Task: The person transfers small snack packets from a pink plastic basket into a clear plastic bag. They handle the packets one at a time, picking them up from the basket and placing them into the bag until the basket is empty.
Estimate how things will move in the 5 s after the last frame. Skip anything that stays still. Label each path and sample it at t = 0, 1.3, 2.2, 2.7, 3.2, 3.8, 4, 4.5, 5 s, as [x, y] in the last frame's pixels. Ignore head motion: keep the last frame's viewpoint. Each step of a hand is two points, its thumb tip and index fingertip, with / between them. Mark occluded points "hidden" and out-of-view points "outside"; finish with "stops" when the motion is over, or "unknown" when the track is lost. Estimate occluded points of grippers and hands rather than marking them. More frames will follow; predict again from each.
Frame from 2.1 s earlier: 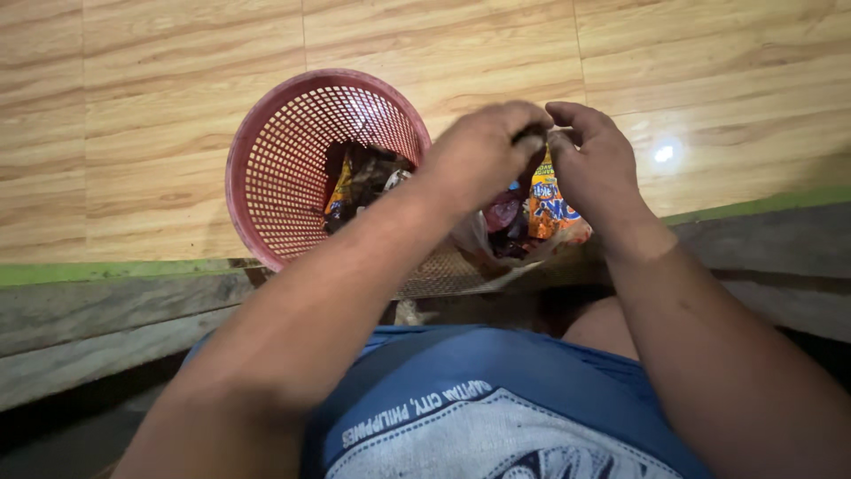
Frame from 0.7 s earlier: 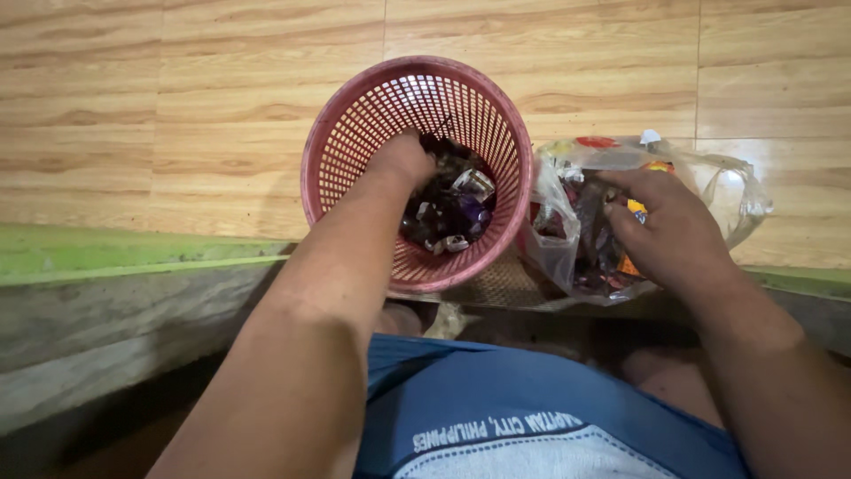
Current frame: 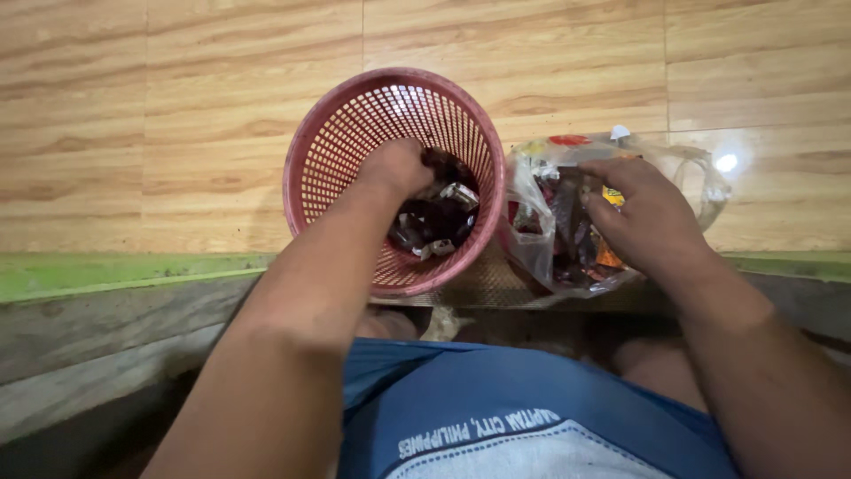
dark scrap with a stem: [441, 166] [440, 130] [573, 232] [578, 249] hidden hidden hidden hidden hidden
left hand: [426, 179]/[420, 164] [443, 114]/[444, 95] [550, 219]/[567, 212] [573, 207]/[583, 187] [587, 222]/[594, 215] [615, 274]/[601, 251] [608, 267]/[603, 242] [520, 162]/[525, 142] [421, 195]/[413, 168]
right hand: [588, 199]/[584, 165] [625, 160]/[631, 126] [635, 148]/[637, 129] [662, 165]/[689, 119] [667, 154]/[683, 111] [657, 153]/[668, 113] [655, 155]/[667, 115] [639, 162]/[666, 114] [652, 177]/[668, 131]

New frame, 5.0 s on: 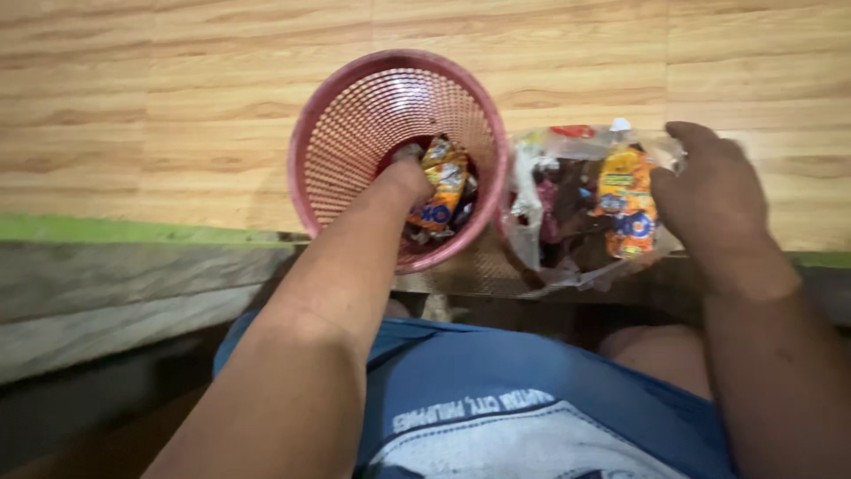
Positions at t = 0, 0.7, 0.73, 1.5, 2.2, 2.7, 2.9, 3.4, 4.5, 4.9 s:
orange OK snack packet: [441, 186] [422, 126] [430, 124] [591, 212] [610, 181] [603, 189] [601, 187] [605, 186] [593, 185] [593, 185]
left hand: [424, 182]/[417, 155] [415, 120]/[416, 115] [423, 117]/[427, 112] [584, 197]/[575, 201] [602, 210]/[599, 151] [599, 226]/[606, 182] [599, 226]/[604, 183] [600, 227]/[612, 176] [408, 180]/[417, 168] [388, 204]/[390, 194]
right hand: [657, 168]/[674, 124] [681, 135]/[697, 98] [682, 135]/[698, 99] [682, 133]/[694, 100] [674, 133]/[685, 99] [688, 132]/[691, 102] [688, 132]/[692, 105] [683, 131]/[684, 105] [648, 145]/[671, 101] [649, 145]/[669, 115]

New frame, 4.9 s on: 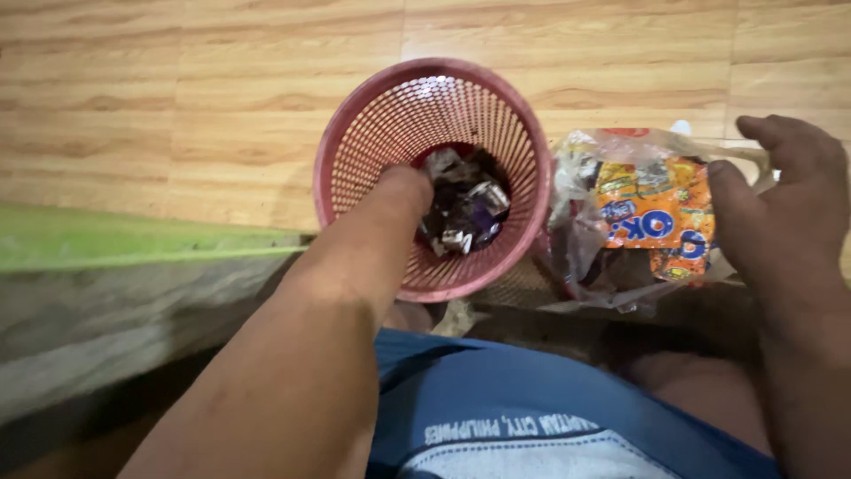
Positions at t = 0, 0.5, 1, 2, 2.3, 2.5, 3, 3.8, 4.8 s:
clear plastic bag: [638, 216] [643, 223] [640, 220] [642, 227] [640, 224] [640, 222] [643, 223] [644, 235] [637, 224]
small silvery wrapper: hidden hidden [431, 218] [678, 218] [676, 213] [688, 244] hidden hidden hidden
left hand: [415, 211]/[417, 199] [416, 210]/[413, 204] [406, 207]/[409, 203] [672, 220]/[656, 193] [682, 219]/[667, 207] [681, 254]/[690, 240] [640, 311]/[656, 301] [579, 266]/[591, 255] [453, 181]/[448, 172]
right hand: [718, 167]/[746, 133] [713, 171]/[735, 133] [714, 166]/[730, 128] [737, 171]/[759, 127] [738, 158]/[765, 117] [730, 159]/[758, 118] [736, 162]/[761, 119] [745, 159]/[768, 115] [742, 168]/[805, 113]

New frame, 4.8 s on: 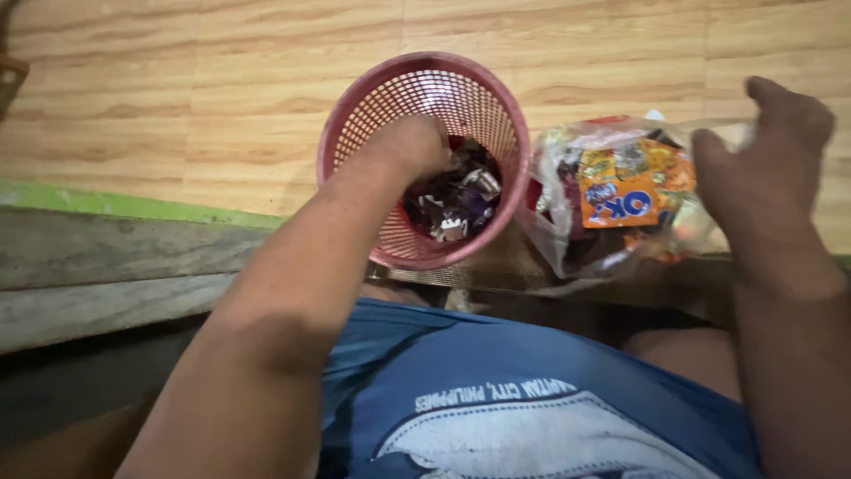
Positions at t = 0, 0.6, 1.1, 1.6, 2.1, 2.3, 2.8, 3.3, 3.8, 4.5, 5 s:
thin brown stick: hidden hidden hidden [530, 171] [628, 206] [599, 219] hidden hidden hidden [672, 235] [672, 235]
left hand: [445, 162]/[442, 155] [411, 198]/[413, 192] [390, 179]/[394, 179] [499, 191]/[512, 167] [555, 227]/[553, 216] [540, 237]/[535, 229] [597, 227]/[602, 218] [610, 265]/[613, 262] [619, 221]/[663, 188] [439, 162]/[443, 156] [444, 163]/[447, 161]
right hand: [706, 142]/[759, 90] [700, 137]/[744, 88] [697, 149]/[727, 107] [725, 133]/[748, 98] [727, 126]/[751, 90] [726, 126]/[749, 90] [715, 126]/[736, 91] [712, 127]/[734, 90] [720, 124]/[743, 83] [705, 131]/[745, 89] [695, 140]/[724, 102]

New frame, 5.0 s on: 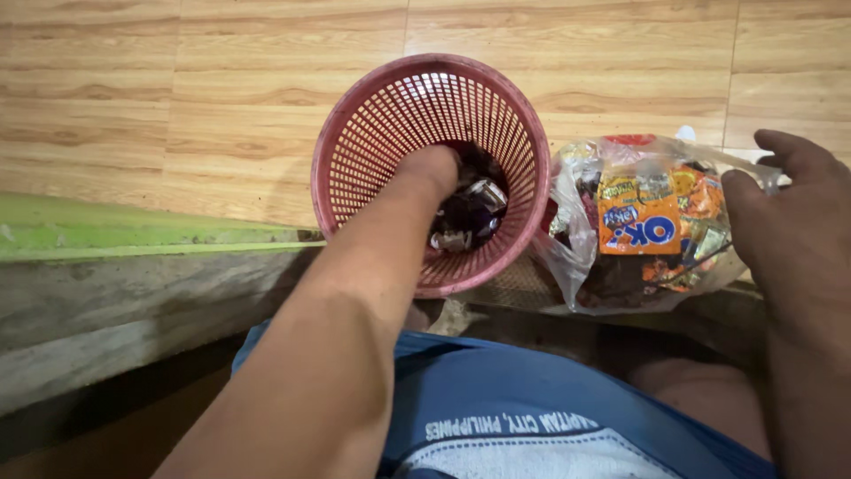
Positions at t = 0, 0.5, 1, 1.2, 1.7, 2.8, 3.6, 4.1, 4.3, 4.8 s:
clear plastic bag: [644, 222] [636, 232] [639, 233] [644, 233] [651, 240] [652, 251] [648, 242] [635, 235] [629, 227] [641, 222]
crumpled dark brownish wrapper: [465, 166] [458, 172] [461, 169] [475, 155] [518, 157] [643, 212] [631, 220] [660, 225] [675, 229] [679, 259]
left hand: [448, 174]/[450, 171] [437, 172]/[430, 165] [431, 158]/[434, 152] [431, 152]/[439, 146] [440, 152]/[454, 140] [623, 216]/[622, 206] [600, 204]/[598, 195] [619, 233]/[622, 212] [636, 248]/[655, 228] [660, 264]/[674, 258]
right hand: [732, 178]/[765, 138] [732, 179]/[758, 139] [731, 176]/[750, 139] [731, 179]/[750, 143] [749, 172]/[787, 130] [691, 199]/[668, 178] [698, 195]/[685, 181] [754, 180]/[791, 129] [754, 173]/[758, 130] [722, 180]/[733, 136]

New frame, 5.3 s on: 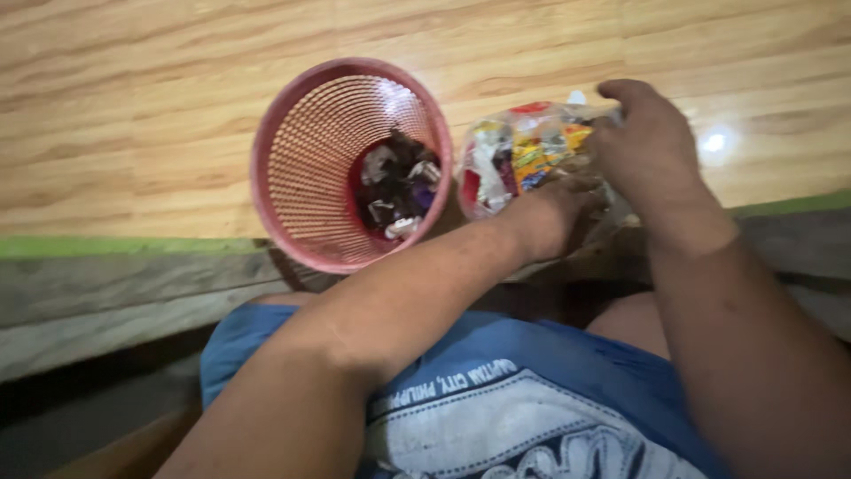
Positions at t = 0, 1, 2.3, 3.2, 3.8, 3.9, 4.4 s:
clear plastic bag: [539, 173] [543, 172] [546, 188] [558, 193] [551, 189] [552, 188] [545, 190]
purple and yellow snack packet: [420, 196] [420, 196] [392, 174] [480, 126] [579, 178] [581, 183] [563, 193]
left hand: [591, 227]/[607, 210] [391, 191]/[393, 183] [357, 165]/[347, 158] [425, 133]/[408, 121] [550, 160]/[558, 151] [561, 176]/[559, 162] [514, 206]/[522, 147]
right hand: [604, 125]/[608, 84] [586, 119]/[605, 80] [592, 127]/[605, 94] [623, 127]/[628, 85] [619, 100]/[633, 55] [616, 103]/[629, 59] [607, 108]/[618, 67]

